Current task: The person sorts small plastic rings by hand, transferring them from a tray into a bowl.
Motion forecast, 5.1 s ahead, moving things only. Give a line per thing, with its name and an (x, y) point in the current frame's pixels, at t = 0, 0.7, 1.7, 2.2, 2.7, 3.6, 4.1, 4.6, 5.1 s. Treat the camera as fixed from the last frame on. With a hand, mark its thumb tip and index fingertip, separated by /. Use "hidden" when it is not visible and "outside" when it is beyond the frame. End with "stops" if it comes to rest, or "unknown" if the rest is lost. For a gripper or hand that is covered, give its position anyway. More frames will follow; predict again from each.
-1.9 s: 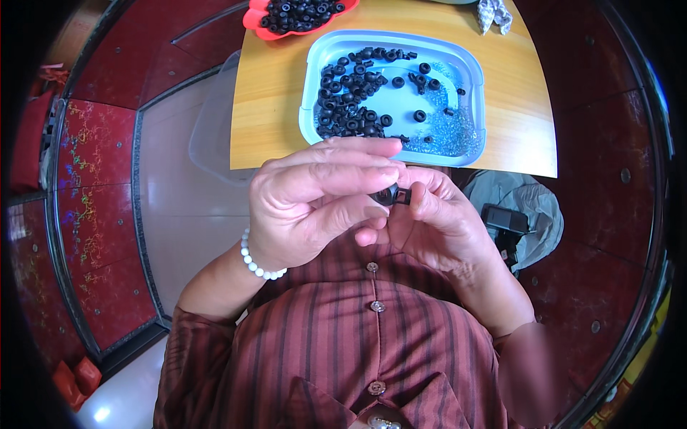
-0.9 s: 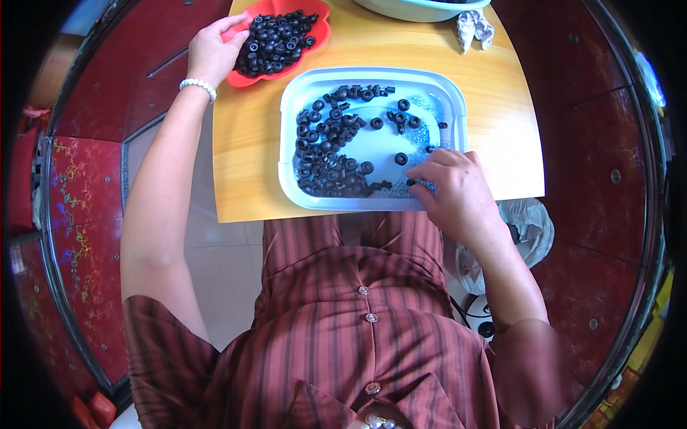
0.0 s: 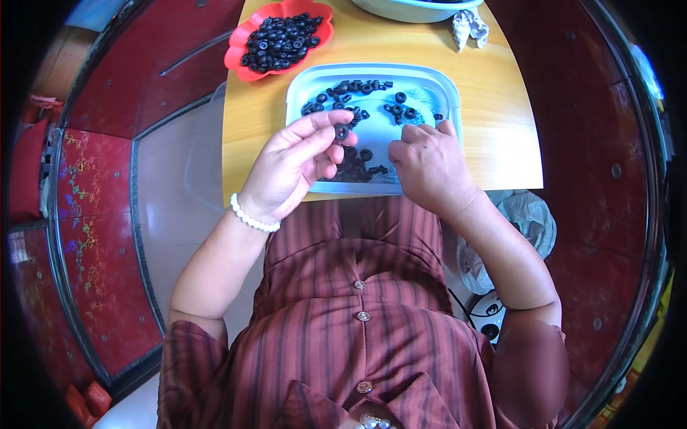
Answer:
black plastic ball-shaped ring: (341, 132) (354, 166) (343, 218) (321, 182) (348, 195) (349, 212) (351, 216) (353, 228) (363, 258)
small black plastic plunger: hidden hidden hidden hidden (379, 192) (370, 212) (367, 217) (369, 230) (378, 255)
tiny metal spring: hidden (387, 156) (345, 218) (323, 183) (352, 193) (358, 211) hidden hidden hidden
left hand: (333, 128)/(351, 114) (342, 167)/(358, 147) (327, 212)/(344, 195) (306, 182)/(321, 161) (327, 199)/(348, 171) (333, 219)/(347, 187) (345, 222)/(354, 197) (345, 237)/(355, 211) (356, 272)/(370, 240)
right hand: (409, 159)/(409, 158) (403, 154)/(401, 151) (375, 198)/(382, 189) (391, 156)/(388, 151) (398, 188)/(385, 175) (384, 211)/(378, 197) (382, 218)/(377, 209) (381, 231)/(372, 212) (392, 252)/(370, 235)

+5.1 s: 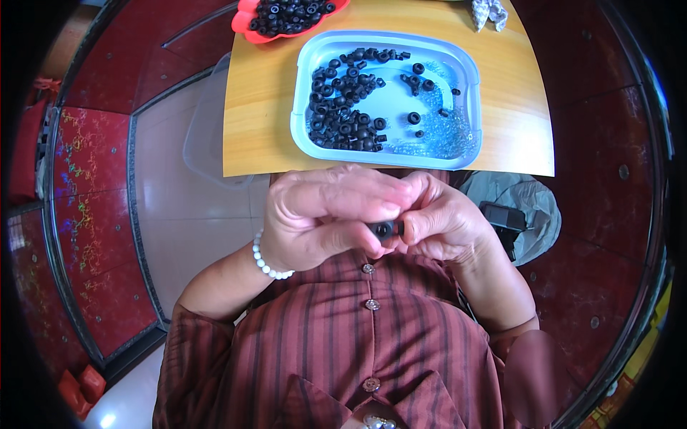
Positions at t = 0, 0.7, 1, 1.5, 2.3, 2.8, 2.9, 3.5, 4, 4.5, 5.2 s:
black plastic ball-shaped ring: (382, 230) (377, 240) (387, 270) (381, 210) hidden hidden hidden hidden hidden hidden hidden
small black plastic plunger: (398, 228) (396, 240) (408, 268) (394, 209) hidden hidden hidden hidden hidden hidden hidden
black plastic ball-shaped ring: (413, 118) (413, 118) (413, 118) (413, 118) (413, 118) (367, 80) (353, 95) (367, 158) (376, 179) (357, 188) (356, 164)
small black plastic plunger: (419, 134) (419, 134) (419, 134) (419, 134) (419, 134) (419, 134) (419, 134) (419, 134) (419, 134) (418, 128) (417, 120)
tiny metal spring: hidden hidden hidden hidden hidden hidden hidden hidden hidden (358, 192) (359, 164)
left hand: (375, 246)/(391, 210) (376, 262)/(386, 216) (387, 290)/(396, 245) (381, 220)/(380, 187) (398, 105)/(408, 90) (368, 88)/(369, 76) (351, 97)/(359, 85) (349, 157)/(371, 132) (363, 184)/(375, 163) (343, 193)/(363, 168) (340, 167)/(357, 141)
right hand: (414, 225)/(390, 205) (408, 243)/(379, 213) (421, 272)/(395, 242) (407, 213)/(384, 198) (441, 141)/(441, 133) (423, 126)/(426, 123) (417, 121)/(420, 121) (418, 134)/(415, 128) (394, 191)/(403, 176) (419, 158)/(422, 147) (428, 122)/(420, 111)

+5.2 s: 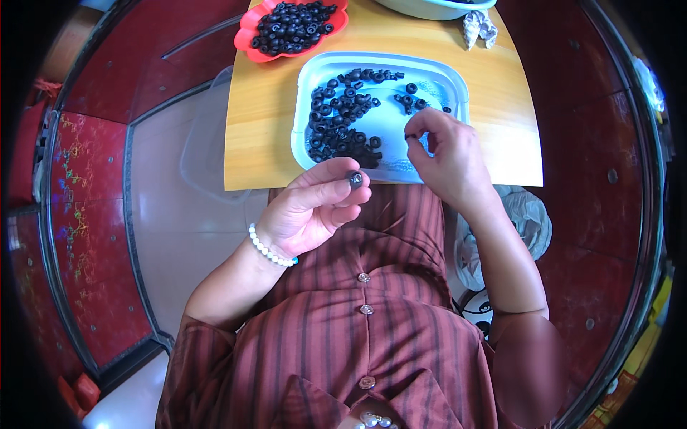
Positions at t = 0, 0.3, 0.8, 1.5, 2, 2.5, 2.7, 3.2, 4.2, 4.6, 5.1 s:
black plastic ball-shaped ring: (354, 179) (367, 184) (369, 189) (369, 192) (373, 200) (385, 227) (381, 231) (370, 181) hidden hidden hidden
small black plastic plunger: (410, 137) (405, 151) (391, 186) (387, 193) (390, 203) (399, 227) (397, 232) (381, 184) hidden hidden hidden
black plastic ball-shaped ring: (375, 142) (375, 142) (375, 142) (375, 142) (375, 142) (375, 142) (375, 142) (375, 142) (365, 136) (359, 133) (371, 178)
tiny metal spring: (356, 179) (370, 183) (373, 187) hidden hidden hidden hidden hidden hidden hidden hidden
tiny metal spring: hidden hidden hidden hidden hidden hidden hidden hidden hidden (408, 142) (386, 181)
left hand: (339, 182)/(355, 158) (348, 184)/(370, 160) (347, 192)/(369, 161) (356, 196)/(371, 169) (366, 204)/(377, 180) (375, 242)/(392, 214) (378, 250)/(389, 219) (371, 188)/(375, 164) (374, 146)/(374, 131) (348, 131)/(363, 117) (353, 174)/(370, 161)
right hand: (420, 139)/(412, 128) (420, 157)/(408, 144) (411, 186)/(398, 171) (399, 195)/(399, 184) (400, 204)/(386, 181) (410, 228)/(393, 202) (411, 241)/(395, 212) (388, 193)/(372, 184) (395, 139)/(393, 132) (407, 145)/(415, 143) (393, 184)/(404, 181)

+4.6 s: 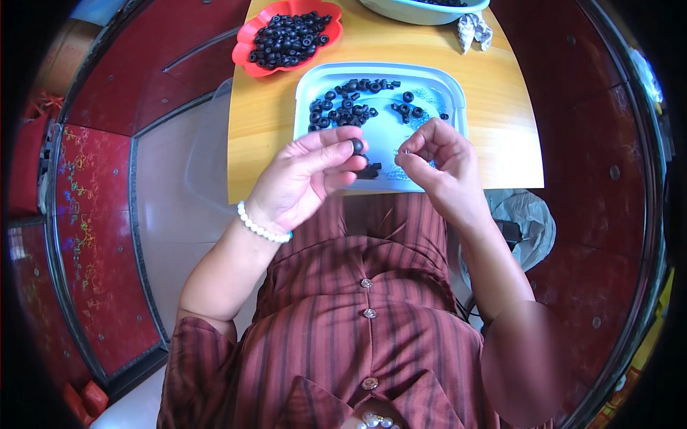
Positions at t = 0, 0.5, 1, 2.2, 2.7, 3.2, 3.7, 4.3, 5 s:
black plastic ball-shaped ring: (355, 146) (369, 190) (364, 236) (351, 200) (352, 203) (355, 218) (362, 257) hidden hidden
small black plastic plunger: hidden hidden hidden (368, 204) (365, 209) (371, 220) hidden hidden hidden
tiny metal spring: (405, 152) (383, 193) (366, 240) (355, 201) hidden hidden hidden hidden hidden
left hand: (345, 144)/(359, 129) (351, 187)/(368, 173) (353, 224)/(369, 218) (337, 208)/(352, 176) (345, 213)/(354, 182) (358, 231)/(360, 199) (364, 269)/(369, 242) (265, 31)/(266, 17) (348, 102)/(353, 95)
right hand: (404, 155)/(412, 153) (390, 196)/(401, 192) (377, 240)/(384, 223) (388, 193)/(378, 190) (385, 203)/(375, 197) (385, 210)/(365, 199) (378, 249)/(359, 241) (418, 151)/(417, 141) (411, 162)/(410, 155)

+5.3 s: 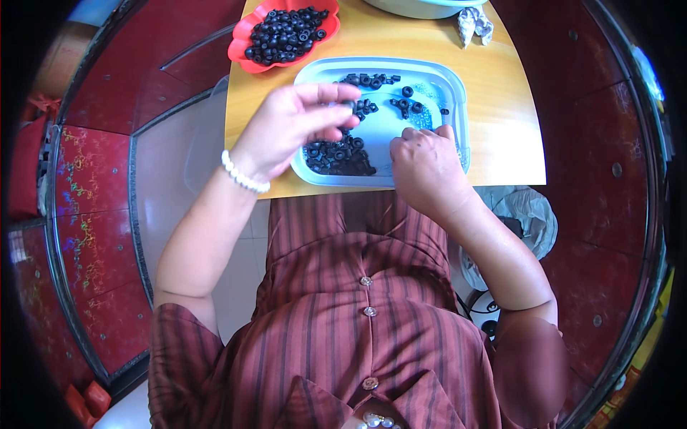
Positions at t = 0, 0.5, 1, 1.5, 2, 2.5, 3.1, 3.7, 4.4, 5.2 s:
black plastic ball-shaped ring: hidden (334, 166) (335, 181) (350, 201) (356, 205) (362, 217) (328, 192) (344, 190) (352, 203) (356, 204)
small black plastic plunger: hidden hidden hidden hidden hidden hidden hidden (384, 171) (366, 207) (376, 204)
tiny metal spring: hidden hidden (369, 187) (368, 199) (367, 209) (366, 218) (329, 194) (348, 191) hidden hidden
left hand: (345, 109)/(356, 95) (319, 164)/(339, 145) (320, 173)/(339, 160) (344, 208)/(351, 185) (349, 207)/(362, 190) (351, 209)/(365, 198) (311, 189)/(328, 172) (326, 198)/(345, 167) (346, 215)/(353, 180) (349, 215)/(357, 184)
right hand: (407, 161)/(407, 158) (404, 152)/(402, 144) (383, 186)/(377, 172) (371, 204)/(370, 195) (382, 210)/(380, 202) (372, 222)/(383, 209) (375, 148)/(380, 145) (397, 160)/(386, 155) (387, 201)/(375, 193) (396, 198)/(383, 188)

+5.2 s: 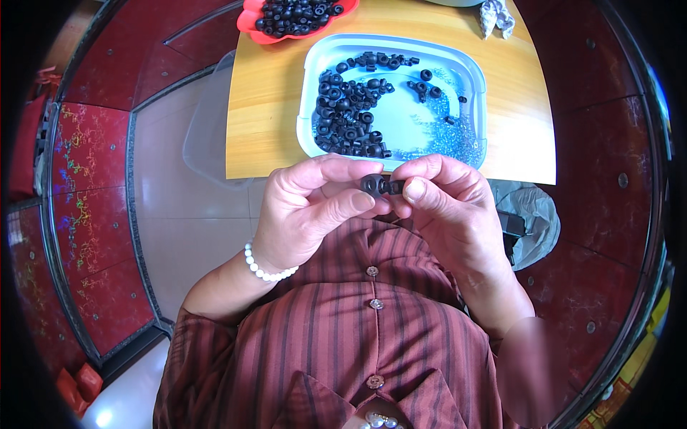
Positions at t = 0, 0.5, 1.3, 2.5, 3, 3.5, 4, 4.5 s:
black plastic ball-shaped ring: (372, 186) (375, 190) (379, 232) hidden hidden hidden hidden hidden
black plastic ball-shaped ring: hidden hidden hidden hidden (385, 144) (389, 167) (374, 196) (345, 143)
tiny metal spring: hidden hidden hidden hidden (407, 154) (397, 168) (369, 155) (347, 145)
left hand: (365, 197)/(375, 165) (369, 201)/(376, 172) (380, 241)/(389, 213) (378, 78)/(380, 70) (367, 137)/(388, 123) (382, 174)/(395, 145) (364, 193)/(377, 178) (329, 144)/(343, 123)
right hand: (418, 183)/(404, 171) (405, 195)/(400, 180) (397, 220)/(374, 213) (433, 125)/(436, 118) (422, 158)/(426, 148) (415, 171)/(421, 166) (389, 195)/(395, 183) (396, 96)/(394, 95)

